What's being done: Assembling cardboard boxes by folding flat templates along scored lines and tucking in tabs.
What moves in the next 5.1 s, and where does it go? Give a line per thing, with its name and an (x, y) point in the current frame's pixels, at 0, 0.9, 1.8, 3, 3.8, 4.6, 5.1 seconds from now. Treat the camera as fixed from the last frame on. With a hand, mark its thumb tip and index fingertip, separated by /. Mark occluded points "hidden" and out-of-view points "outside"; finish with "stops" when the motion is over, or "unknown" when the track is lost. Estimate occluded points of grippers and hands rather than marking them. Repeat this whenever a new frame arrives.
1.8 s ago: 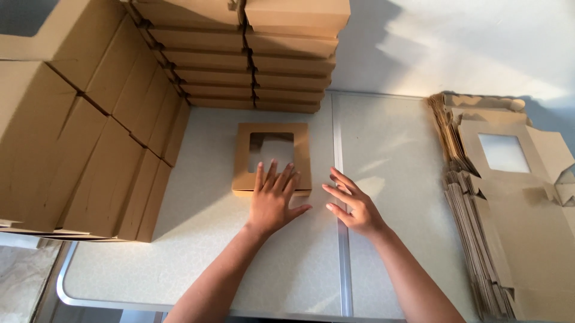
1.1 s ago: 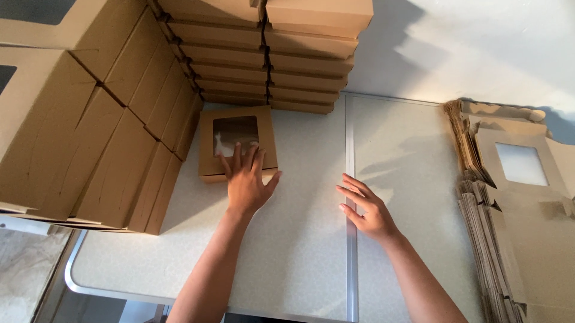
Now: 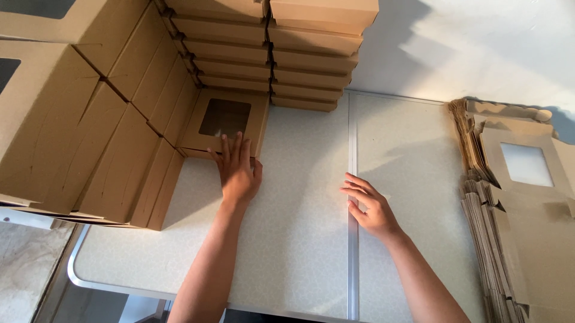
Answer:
flat cardboard box template with window: (543, 224) (543, 224) (543, 224) (562, 241) (554, 236) (363, 230) (339, 218)
left hand: (255, 161)/(249, 142) (257, 158)/(252, 142) (262, 161)/(257, 144) (288, 180)/(286, 166) (281, 176)/(278, 163) (317, 214)/(317, 193) (306, 216)/(309, 197)
right hand: (350, 202)/(341, 193) (349, 202)/(342, 194) (379, 183)/(379, 178) (495, 242)/(494, 247) (503, 242)/(492, 250) (302, 255)/(319, 239) (343, 201)/(346, 197)

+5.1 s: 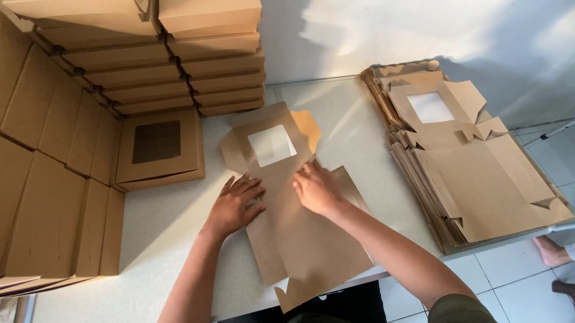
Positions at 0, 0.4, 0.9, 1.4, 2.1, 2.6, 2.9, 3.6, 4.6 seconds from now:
flat cardboard box template with window: (295, 199) (296, 200) (294, 200) (293, 205) (290, 208) stops
left hand: (265, 208)/(262, 189) (261, 209)/(263, 190) (263, 209)/(263, 192) (260, 217)/(264, 199) (255, 207)/(264, 197) (271, 146)/(269, 126) (271, 145)/(267, 129) (270, 145)/(252, 132) (270, 143)/(244, 132)
right hand: (294, 183)/(296, 179) (316, 170)/(318, 169) (307, 168)/(310, 158) (277, 146)/(278, 138) (276, 144)/(271, 131) (274, 137)/(276, 133) (275, 136)/(275, 134) (279, 136)/(282, 129) (283, 138)/(286, 123)

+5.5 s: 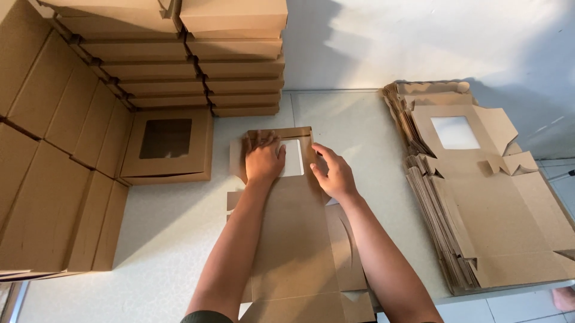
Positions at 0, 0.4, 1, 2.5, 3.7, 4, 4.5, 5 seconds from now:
flat cardboard box template with window: (293, 219) (290, 217) (287, 214) (288, 200) stops
left hand: (285, 147)/(280, 138) (297, 151)/(278, 139) (299, 149)/(275, 132) (297, 141)/(275, 122) (291, 140)/(274, 124) (289, 141)/(276, 128) (303, 148)/(277, 132) (302, 152)/(277, 135)
right hand: (313, 165)/(313, 147) (304, 174)/(303, 157) (311, 170)/(311, 167) (311, 134)/(308, 136) (319, 143)/(317, 135) (343, 158)/(336, 154) (325, 174)/(319, 175) (320, 179)/(320, 181)

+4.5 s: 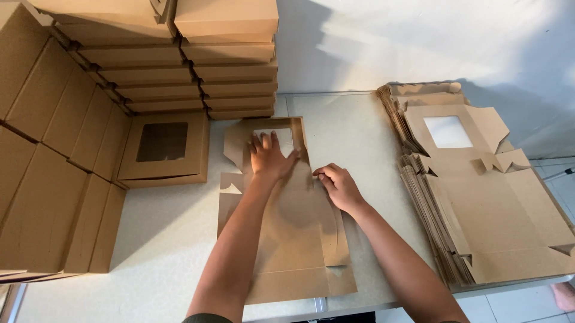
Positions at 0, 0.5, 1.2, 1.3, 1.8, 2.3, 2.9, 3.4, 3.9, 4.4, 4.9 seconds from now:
left hand: (298, 149)/(273, 134) (297, 153)/(273, 137) (307, 169)/(294, 144) (307, 169)/(293, 144) (308, 168)/(293, 145) (307, 169)/(294, 145) (306, 167)/(294, 143) (295, 153)/(293, 141) (285, 147)/(287, 143) (308, 223)/(302, 177) (307, 221)/(302, 178)
right hand: (320, 174)/(314, 175) (315, 179)/(315, 181) (314, 182)/(315, 186) (314, 183)/(316, 187) (316, 175)/(314, 177) (318, 170)/(317, 168) (324, 170)/(323, 168) (304, 201)/(304, 191) (296, 205)/(302, 189) (297, 202)/(300, 188) (312, 220)/(321, 214)

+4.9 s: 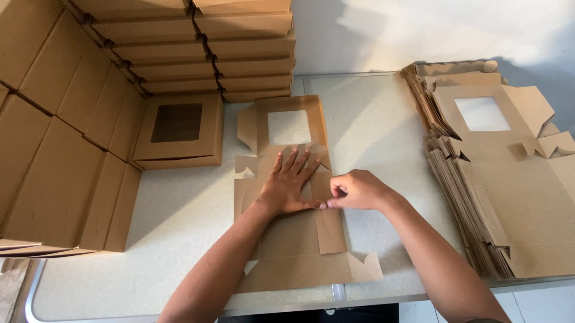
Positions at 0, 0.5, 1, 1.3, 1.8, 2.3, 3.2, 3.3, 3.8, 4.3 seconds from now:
right hand: (331, 206)/(341, 199) (341, 250)/(344, 247) (345, 250)/(348, 252) (344, 242)/(347, 246) (342, 218)/(345, 223) (340, 182)/(337, 187) (335, 175)/(336, 174) (335, 176)/(336, 175) (336, 198)/(338, 193) (348, 228)/(354, 225)

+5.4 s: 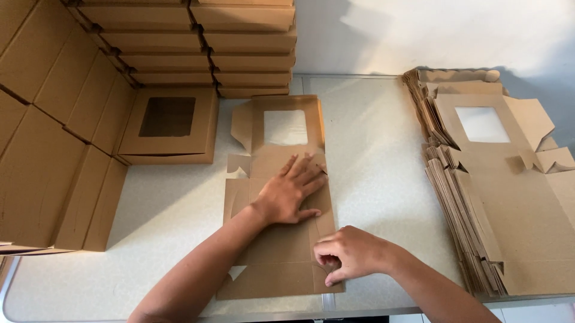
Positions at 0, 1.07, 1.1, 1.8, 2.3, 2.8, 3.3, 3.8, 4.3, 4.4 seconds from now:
left hand: (322, 215)/(328, 177) (321, 213)/(329, 181) (321, 213)/(329, 181) (321, 213)/(330, 181) (321, 212)/(330, 180) (322, 213)/(330, 179) (322, 214)/(326, 181) (323, 215)/(323, 184) (321, 211)/(324, 185) (317, 197)/(321, 180)
right hand: (329, 286)/(333, 265) (344, 292)/(346, 299) (345, 291)/(346, 298) (338, 265)/(339, 272) (345, 287)/(343, 294) (334, 255)/(333, 262) (332, 123)/(337, 115) (330, 126)/(332, 123) (326, 141)/(332, 132) (313, 131)/(321, 130)

